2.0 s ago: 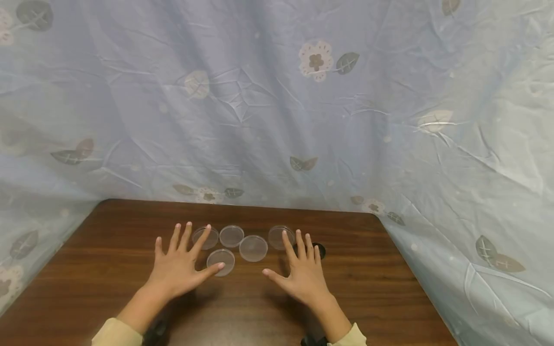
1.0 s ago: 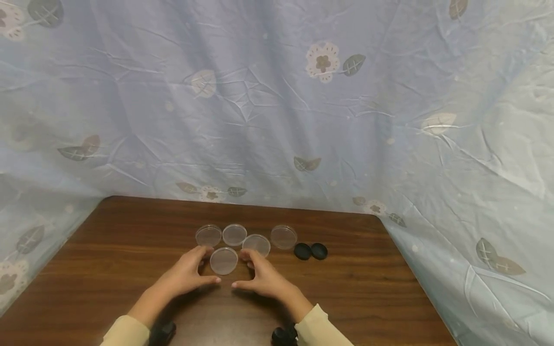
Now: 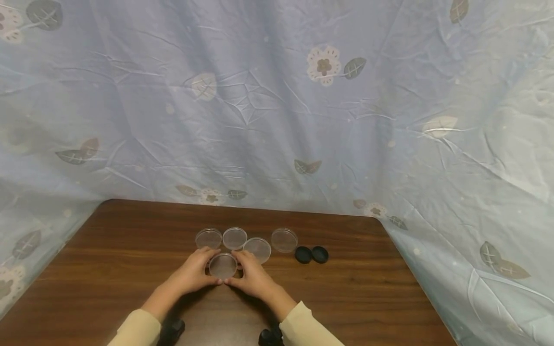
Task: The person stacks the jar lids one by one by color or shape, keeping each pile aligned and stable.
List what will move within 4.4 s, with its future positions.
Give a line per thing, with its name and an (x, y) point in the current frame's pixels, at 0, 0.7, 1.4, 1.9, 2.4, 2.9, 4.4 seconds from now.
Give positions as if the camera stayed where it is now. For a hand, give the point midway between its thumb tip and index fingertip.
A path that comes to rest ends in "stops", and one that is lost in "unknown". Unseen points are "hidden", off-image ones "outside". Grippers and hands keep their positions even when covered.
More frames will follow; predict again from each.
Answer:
clear round plastic lid: (223, 266) (218, 283) (198, 302) stops
left hand: (222, 266) (216, 284) (198, 303) (196, 305) (196, 304) (187, 280) (208, 241)
right hand: (228, 265) (221, 283) (203, 302) (200, 304) (201, 304) (215, 274) (215, 238)

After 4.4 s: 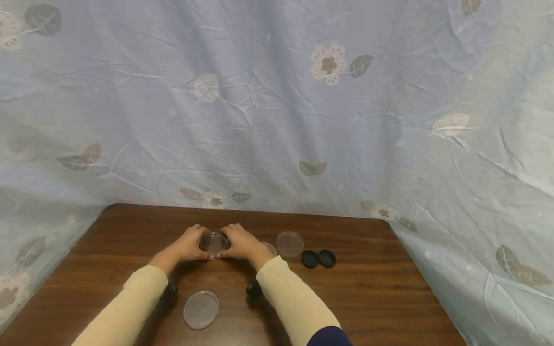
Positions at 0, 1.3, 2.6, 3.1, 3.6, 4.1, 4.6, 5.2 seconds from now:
clear round plastic lid: (213, 242) (213, 252) (200, 301) (200, 305) (202, 306) stops
left hand: (212, 246) (214, 253) (203, 302) (203, 307) (206, 307) stops
right hand: (219, 242) (219, 252) (206, 301) (206, 305) stops

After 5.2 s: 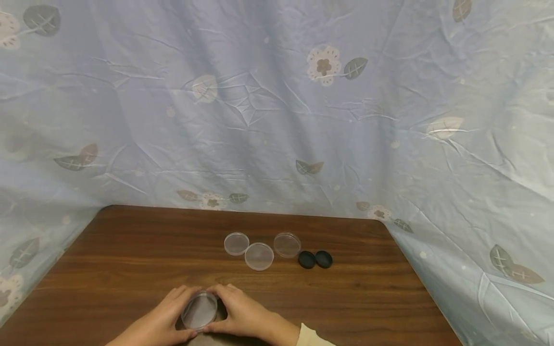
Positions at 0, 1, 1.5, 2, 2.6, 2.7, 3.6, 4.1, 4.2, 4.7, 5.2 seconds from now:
left hand: (203, 309) (201, 309) (197, 300) (191, 256) (208, 245) (212, 243) (230, 244) stops
right hand: (204, 309) (205, 307) (219, 299) (241, 260) (249, 244) (249, 243) (241, 244) (237, 243) stops

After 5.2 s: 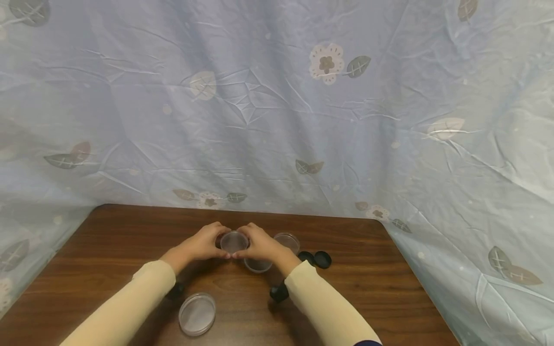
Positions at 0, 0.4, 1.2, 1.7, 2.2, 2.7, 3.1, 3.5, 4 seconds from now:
clear round plastic lid: (234, 242) (228, 246) (212, 274) (203, 294) (199, 303) (197, 308) stops
left hand: (230, 243) (226, 246) (211, 274) (203, 293) (201, 302) (199, 307) stops
right hand: (234, 243) (229, 246) (216, 271) (207, 291) (203, 301) (200, 305) stops

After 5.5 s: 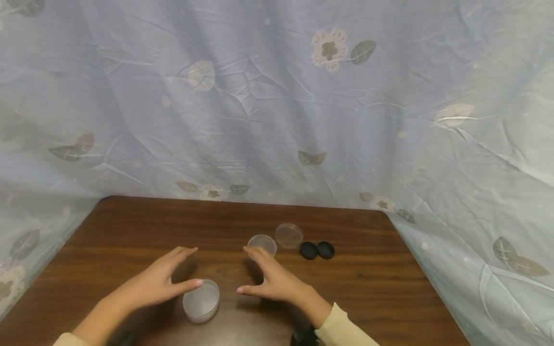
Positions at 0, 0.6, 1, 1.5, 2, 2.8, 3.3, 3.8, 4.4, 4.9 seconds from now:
clear round plastic lid: (262, 247) (262, 247) (262, 247) (262, 248) (261, 247) (261, 248) (263, 246) (266, 258) (267, 279) (268, 290)
left hand: (200, 264) (227, 241) (242, 242) (255, 248) (255, 249) (254, 248) (257, 247) (261, 258) (261, 278) (260, 290)
right hand: (240, 266) (273, 250) (270, 246) (265, 244) (262, 245) (261, 246) (266, 245) (267, 257) (268, 277) (267, 289)

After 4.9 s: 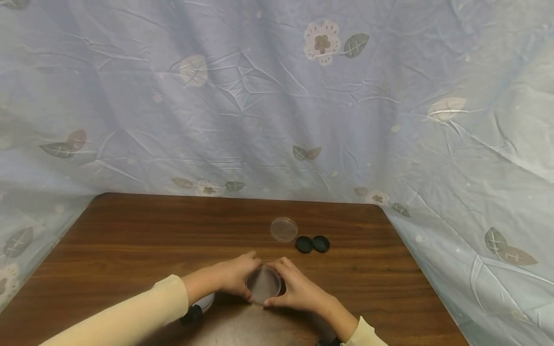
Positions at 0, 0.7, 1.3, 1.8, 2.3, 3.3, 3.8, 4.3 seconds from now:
left hand: (256, 284) (255, 286) (254, 287) (257, 279) (267, 231) (275, 225) (278, 227) (280, 231)
right hand: (263, 283) (262, 285) (262, 285) (270, 275) (286, 239) (286, 229) (283, 229) (282, 231)

